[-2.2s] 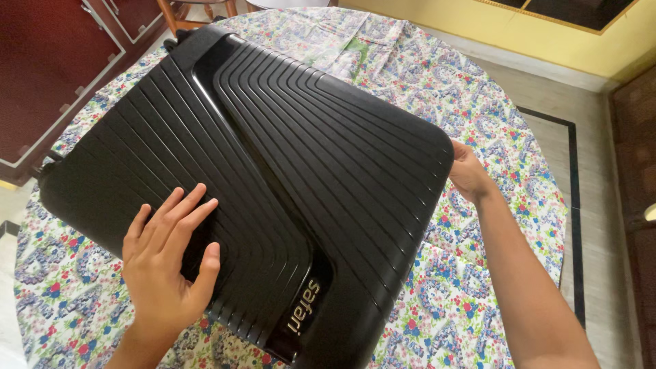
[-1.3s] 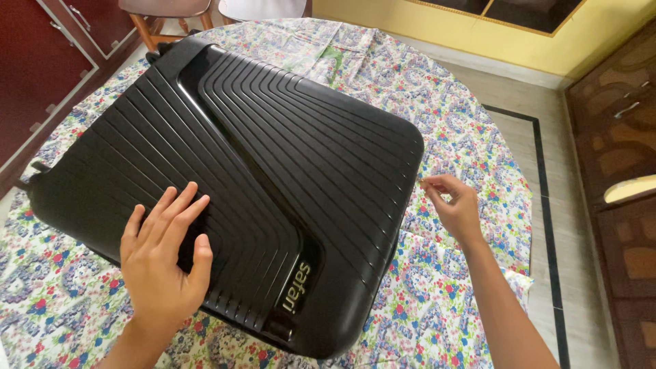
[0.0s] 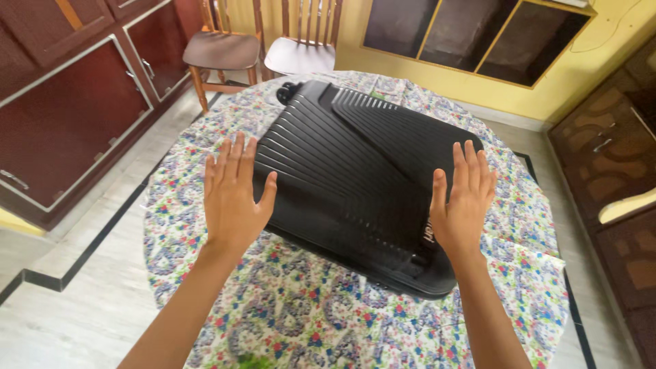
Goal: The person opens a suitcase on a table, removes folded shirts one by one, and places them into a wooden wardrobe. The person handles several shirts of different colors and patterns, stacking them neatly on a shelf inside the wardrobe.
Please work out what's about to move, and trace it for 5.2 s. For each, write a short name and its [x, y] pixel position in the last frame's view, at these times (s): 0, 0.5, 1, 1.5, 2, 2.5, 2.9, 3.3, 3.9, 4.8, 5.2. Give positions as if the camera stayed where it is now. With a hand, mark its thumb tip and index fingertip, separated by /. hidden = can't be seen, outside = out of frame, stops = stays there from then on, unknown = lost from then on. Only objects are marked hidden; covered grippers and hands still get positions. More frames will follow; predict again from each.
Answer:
wooden wardrobe door with orange stripe and circles: [51, 29] [51, 29] [51, 29] [51, 29] [51, 29] [51, 29] [51, 29] [51, 29] outside outside outside
left hand: [271, 174]/[252, 138] outside outside outside outside outside outside outside outside outside outside
right hand: [439, 173]/[456, 146] [251, 158]/[279, 117] [114, 94]/[132, 49] outside outside outside outside outside outside outside outside

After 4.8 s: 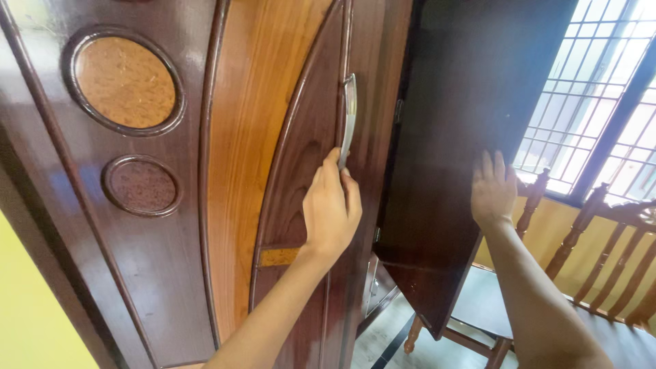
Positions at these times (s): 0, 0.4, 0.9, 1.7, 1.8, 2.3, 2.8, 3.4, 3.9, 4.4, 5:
dark wooden wardrobe door with metal handle: [461, 154] [482, 164] stops
wooden wardrobe door with orange stripe and circles: [226, 184] [225, 185] [222, 211] [230, 315] [212, 343] outside outside outside outside hidden hidden
left hand: [346, 174]/[336, 150] [350, 181]/[343, 158] [361, 198]/[356, 170] [381, 362]/[303, 282] outside/[327, 346] outside outside outside unknown
right hand: [485, 182]/[484, 154] [452, 173]/[469, 179] [394, 203]/[387, 198] [402, 302]/[405, 305] [390, 321]/[401, 327] outside outside unknown

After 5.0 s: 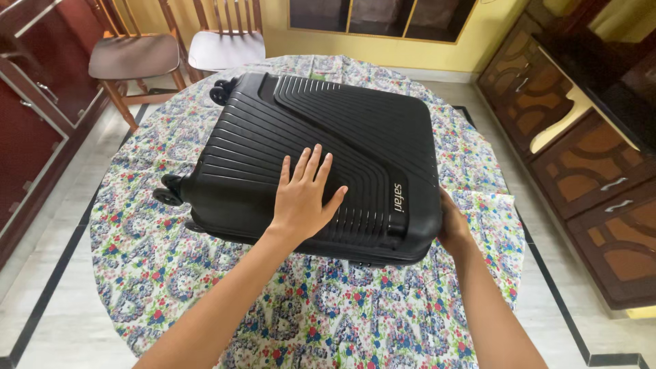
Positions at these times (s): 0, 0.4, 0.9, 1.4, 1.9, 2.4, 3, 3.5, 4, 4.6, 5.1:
left hand: [343, 189]/[328, 153] [342, 194]/[329, 158] [347, 196]/[333, 161] [345, 197]/[331, 164] [342, 197]/[333, 165] [338, 195]/[330, 164] [340, 199]/[328, 169] [297, 243]/[302, 222] [228, 233]/[232, 232] [217, 229]/[218, 230] [215, 231]/[216, 227]
right hand: [438, 196]/[431, 184] [431, 207]/[434, 192] [434, 261]/[436, 243] [432, 265]/[434, 256] [431, 194]/[431, 182] [439, 227]/[435, 222] [435, 280]/[432, 275] [322, 276]/[325, 275] [221, 249]/[230, 236] [284, 251]/[289, 244] [281, 258]/[316, 249]

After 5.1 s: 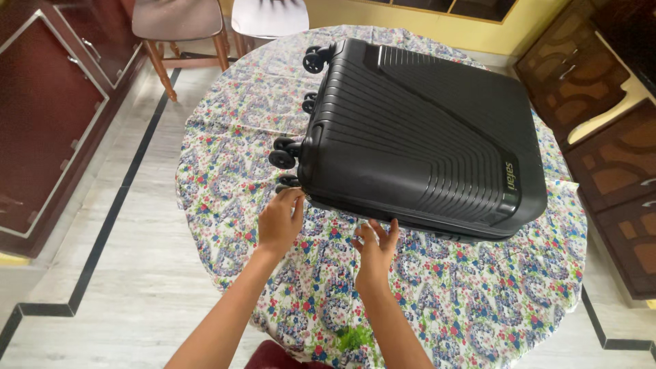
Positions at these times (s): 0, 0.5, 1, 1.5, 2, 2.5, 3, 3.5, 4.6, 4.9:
black hard-shell suitcase: [420, 141] [417, 137] [411, 125] [420, 130] [422, 133] [423, 146] [426, 152] [429, 152] [422, 161] [417, 131]
left hand: [301, 198]/[300, 194] [297, 195]/[296, 192] [293, 189]/[292, 185] [293, 163]/[292, 158] [307, 123]/[308, 121] [321, 79]/[319, 79] [335, 77]/[336, 73] [310, 102]/[315, 105] [337, 152]/[339, 167] [335, 52]/[334, 55]
right hand: [365, 228]/[393, 221] [368, 231]/[373, 217] [356, 217]/[362, 209] [384, 205]/[376, 220] [399, 207]/[391, 212] [405, 198]/[398, 200] [401, 193]/[394, 195] [402, 218]/[395, 221] [549, 208]/[551, 194] [554, 127]/[597, 92]

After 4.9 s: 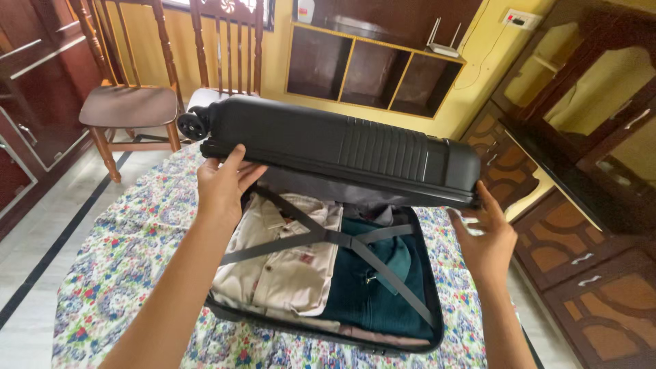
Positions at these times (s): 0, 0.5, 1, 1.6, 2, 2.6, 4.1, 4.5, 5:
black hard-shell suitcase: [333, 220] [336, 161] [340, 159] [346, 174] [346, 179] [338, 178] [309, 180] stops
left hand: [240, 143]/[242, 146] [251, 131]/[233, 118] [267, 140]/[262, 135] [282, 144]/[280, 142] [282, 144]/[277, 134] [301, 153]/[286, 141] [317, 228]/[320, 214] [315, 230]/[318, 215] [315, 222]/[320, 224]
right hand: [454, 218]/[481, 188] [463, 119]/[469, 127] [451, 110]/[456, 112] [435, 177]/[443, 172] [433, 179]/[441, 172] [413, 185]/[429, 175] [330, 234]/[335, 220] [331, 237]/[338, 224] [335, 228]/[343, 218]

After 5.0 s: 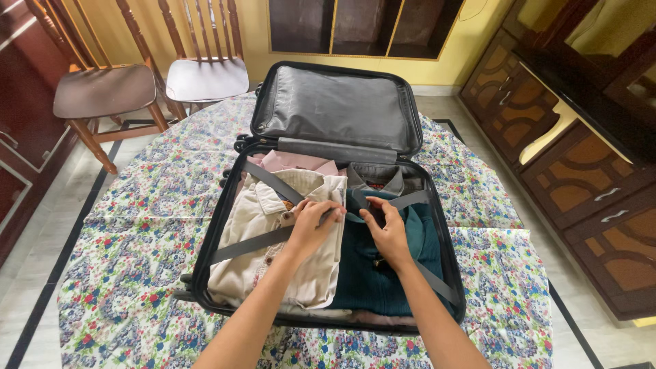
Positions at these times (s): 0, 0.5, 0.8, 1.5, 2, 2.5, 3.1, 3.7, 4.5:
folded beige button-up shirt: [280, 241] [280, 241] [280, 241] [281, 212] [275, 222] [196, 266] outside outside outside
left hand: [337, 211]/[343, 211] [208, 182]/[192, 171] [240, 208]/[230, 199] [232, 215]/[229, 219] [242, 204]/[261, 201] [197, 235]/[198, 198] outside outside outside
right hand: [361, 212]/[368, 199] [475, 216]/[481, 203] [367, 220]/[366, 221] [323, 216]/[317, 219] [343, 209]/[331, 208] [291, 183]/[272, 185] [74, 164]/[68, 168] outside outside

